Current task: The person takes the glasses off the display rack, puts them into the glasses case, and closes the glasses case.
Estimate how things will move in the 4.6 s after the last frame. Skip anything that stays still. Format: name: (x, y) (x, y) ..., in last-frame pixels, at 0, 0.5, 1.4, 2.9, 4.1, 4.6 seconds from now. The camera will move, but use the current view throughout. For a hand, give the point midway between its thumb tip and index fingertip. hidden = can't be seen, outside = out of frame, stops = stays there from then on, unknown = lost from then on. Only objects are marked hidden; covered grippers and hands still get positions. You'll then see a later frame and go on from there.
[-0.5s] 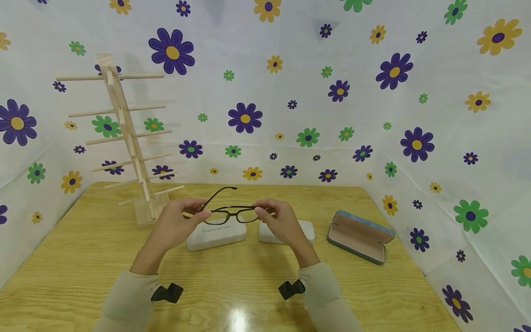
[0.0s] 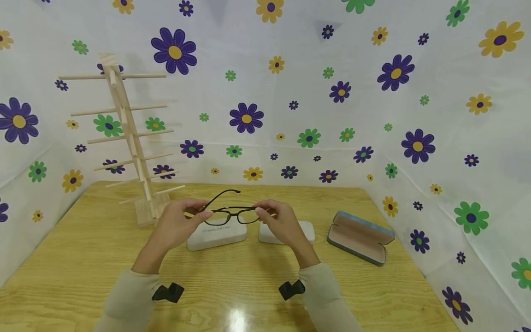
black-framed glasses: (232, 215) (232, 215) (232, 217) (245, 215) (326, 210) (357, 222)
left hand: (214, 207) (215, 209) (215, 211) (227, 209) (304, 203) (334, 211)
right hand: (256, 207) (256, 208) (255, 210) (268, 207) (347, 208) (380, 225)

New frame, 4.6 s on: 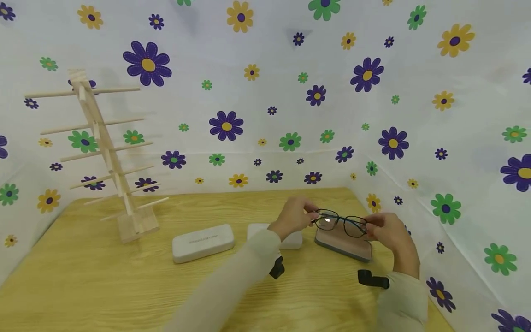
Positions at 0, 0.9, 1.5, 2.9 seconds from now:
black-framed glasses: (341, 221) (344, 237) (344, 239) (344, 246)
left hand: (318, 212) (324, 223) (320, 219) (327, 224)
right hand: (363, 222) (368, 240) stops

